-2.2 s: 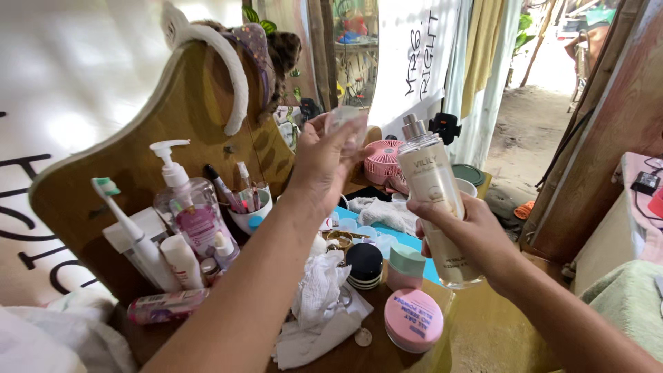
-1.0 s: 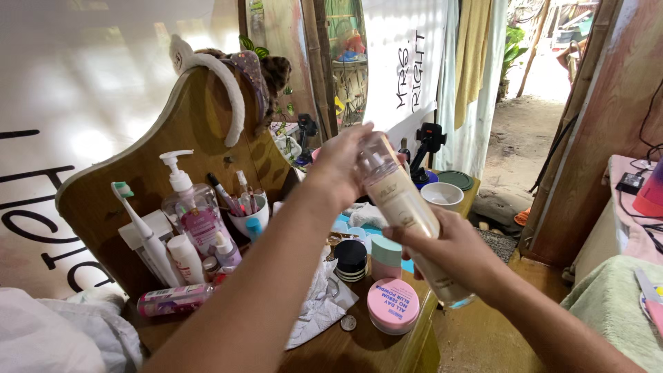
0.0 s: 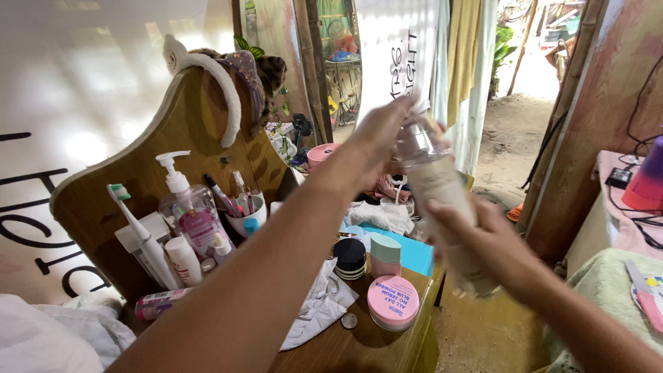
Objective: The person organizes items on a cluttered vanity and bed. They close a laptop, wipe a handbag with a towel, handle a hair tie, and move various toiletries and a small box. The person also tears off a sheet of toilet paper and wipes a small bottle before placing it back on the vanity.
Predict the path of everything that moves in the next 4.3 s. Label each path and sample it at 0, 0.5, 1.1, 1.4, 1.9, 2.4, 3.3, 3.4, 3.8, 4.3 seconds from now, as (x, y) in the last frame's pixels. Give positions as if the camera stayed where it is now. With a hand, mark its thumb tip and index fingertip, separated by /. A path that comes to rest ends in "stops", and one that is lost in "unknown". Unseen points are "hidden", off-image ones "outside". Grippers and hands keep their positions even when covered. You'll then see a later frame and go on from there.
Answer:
tall Vilily spray bottle: (445, 207) (436, 234) (405, 235) stops
clear plastic bottle cap: (420, 137) (444, 181) (405, 190) stops
crumpled white tissue: (323, 285) (320, 276) (279, 279) (225, 264) (211, 350) stops
small white plush toy: (318, 243) (318, 243) (318, 243) (318, 243) (299, 247) (305, 244) (575, 230) outside outside outside
left hand: (410, 96)/(429, 126) (320, 236)/(314, 233) (287, 291)/(281, 287) (208, 256)/(214, 279) (276, 284)/(257, 277) (305, 262)/(295, 215) (570, 237)/(533, 205) outside/(609, 231) outside (604, 371)/(576, 346)
right hand: (438, 203)/(436, 207) (425, 241)/(429, 222) (456, 227)/(471, 220) (331, 335)/(319, 310) (312, 280)/(298, 252) (315, 250)/(305, 228) (600, 256)/(596, 242) outside outside outside

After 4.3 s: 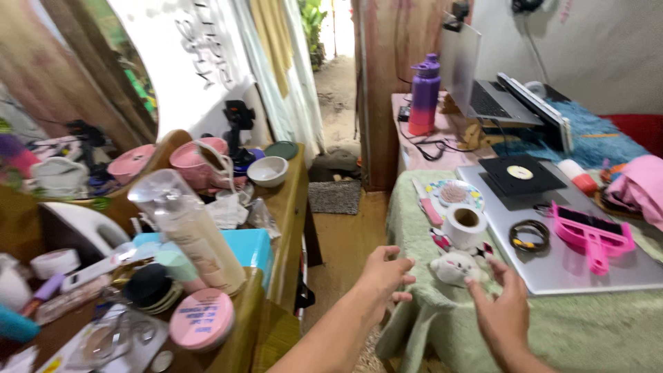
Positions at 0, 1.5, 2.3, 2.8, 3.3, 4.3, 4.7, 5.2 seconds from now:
white paper receipt: hidden (152, 324) (82, 278) (109, 285) (96, 278) (127, 256) (131, 247) (133, 237)
left hand: (410, 262)/(396, 251) (136, 329)/(119, 327) (34, 282)/(41, 277) (37, 291)/(55, 297) (32, 276)/(37, 272) (69, 251)/(75, 241) (58, 239)/(39, 234) (83, 232)/(127, 258)
right hand: (467, 279)/(489, 261) outside/(139, 369) (116, 306)/(116, 276) (129, 279)/(139, 283) (119, 271)/(136, 285) (164, 233)/(160, 247) (160, 233)/(177, 248) (146, 253)/(160, 253)

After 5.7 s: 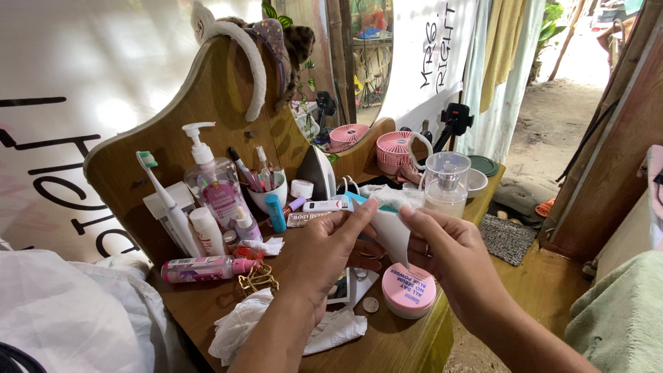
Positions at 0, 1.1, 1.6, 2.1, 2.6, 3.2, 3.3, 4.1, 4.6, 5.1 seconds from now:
white paper receipt: (386, 228) (342, 208) (333, 207) (333, 211) (395, 224) (392, 231) (395, 236) (553, 207) (486, 308) hidden
Cream Silk sachet: (340, 289) (340, 289) (340, 289) (340, 289) (340, 289) (340, 289) (340, 289) (340, 289) (324, 283) (310, 270)
left hand: (372, 203)/(379, 231) (302, 203)/(312, 215) (299, 169)/(307, 175) (304, 168)/(313, 174) (386, 188)/(381, 183) (302, 207)/(312, 209) (304, 215)/(314, 215) (345, 208)/(353, 205) (317, 228)/(319, 223) (314, 216)/(307, 209)
right hand: (413, 213)/(396, 227) (399, 225)/(395, 238) (357, 247)/(353, 264) (363, 248)/(357, 266) (376, 208)/(368, 192) (390, 218)/(385, 237) (396, 228)/(381, 225) (556, 197)/(533, 191) (506, 185)/(516, 159) (382, 245)/(378, 236)

